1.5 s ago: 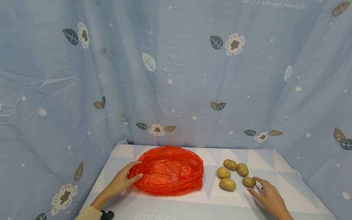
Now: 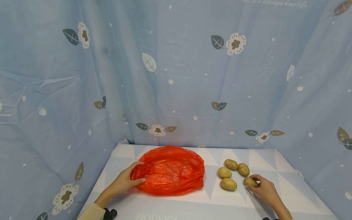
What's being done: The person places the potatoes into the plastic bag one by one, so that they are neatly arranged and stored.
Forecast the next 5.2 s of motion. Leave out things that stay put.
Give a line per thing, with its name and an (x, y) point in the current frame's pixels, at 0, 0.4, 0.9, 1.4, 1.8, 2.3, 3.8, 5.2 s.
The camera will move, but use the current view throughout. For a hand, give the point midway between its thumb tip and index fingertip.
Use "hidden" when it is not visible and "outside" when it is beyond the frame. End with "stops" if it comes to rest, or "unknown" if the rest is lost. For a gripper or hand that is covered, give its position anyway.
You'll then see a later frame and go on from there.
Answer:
small yellow-brown potato: (250, 182) (251, 182) (249, 177) (243, 173) (236, 169) (227, 167) (197, 160) (167, 156)
right hand: (247, 183) (247, 182) (246, 177) (239, 173) (232, 170) (223, 166) (193, 161) (162, 158)

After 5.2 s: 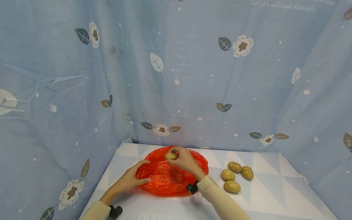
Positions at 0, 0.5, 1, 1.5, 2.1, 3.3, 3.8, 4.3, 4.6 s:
small yellow-brown potato: (171, 156) (166, 158) (163, 160) (164, 163) stops
right hand: (166, 158) (161, 160) (158, 162) (158, 164) (160, 164) (185, 159) (204, 160) (218, 165) (226, 170)

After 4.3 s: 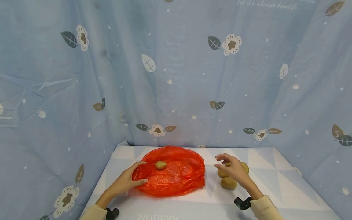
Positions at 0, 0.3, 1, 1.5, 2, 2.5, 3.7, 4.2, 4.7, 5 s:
large oval yellow potato: (228, 183) (228, 183) (228, 183) (228, 183) (228, 182) (228, 183) (227, 178) (224, 174) (222, 172) (219, 171)
right hand: (214, 162) (222, 167) (231, 177) (230, 182) (228, 183) (225, 184) (224, 177) (221, 174) (219, 172) (217, 171)

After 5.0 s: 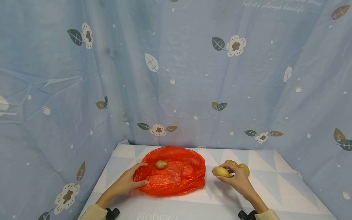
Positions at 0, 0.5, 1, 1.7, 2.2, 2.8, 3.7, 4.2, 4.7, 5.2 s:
large oval yellow potato: (221, 172) (216, 170) (208, 167) (196, 164) (187, 162) (183, 159) (178, 155) (175, 158) (174, 161) (173, 163)
right hand: (217, 173) (212, 170) (205, 169) (192, 165) (184, 164) (179, 160) (174, 156) (171, 159) (170, 162) (170, 164)

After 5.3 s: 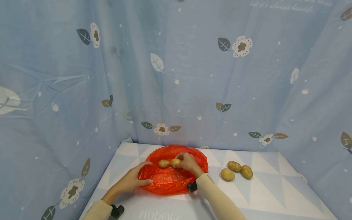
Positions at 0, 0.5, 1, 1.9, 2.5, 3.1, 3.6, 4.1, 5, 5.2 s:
right hand: (173, 163) (176, 155) (187, 153) (220, 154) (236, 160) (243, 166) (245, 168) (243, 169) (245, 166) (244, 165)

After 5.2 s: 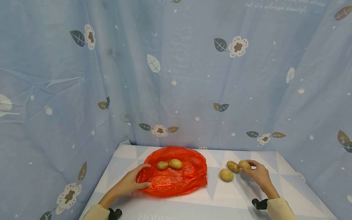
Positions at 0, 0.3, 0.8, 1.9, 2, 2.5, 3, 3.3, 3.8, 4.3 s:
speckled yellow-brown potato: (245, 166) (242, 165) (239, 163) (224, 163) (222, 163) (217, 163) (212, 164) (209, 164) (204, 164) (197, 166)
right hand: (242, 165) (240, 164) (236, 162) (220, 162) (219, 162) (213, 163) (208, 164) (205, 164) (200, 165) (193, 166)

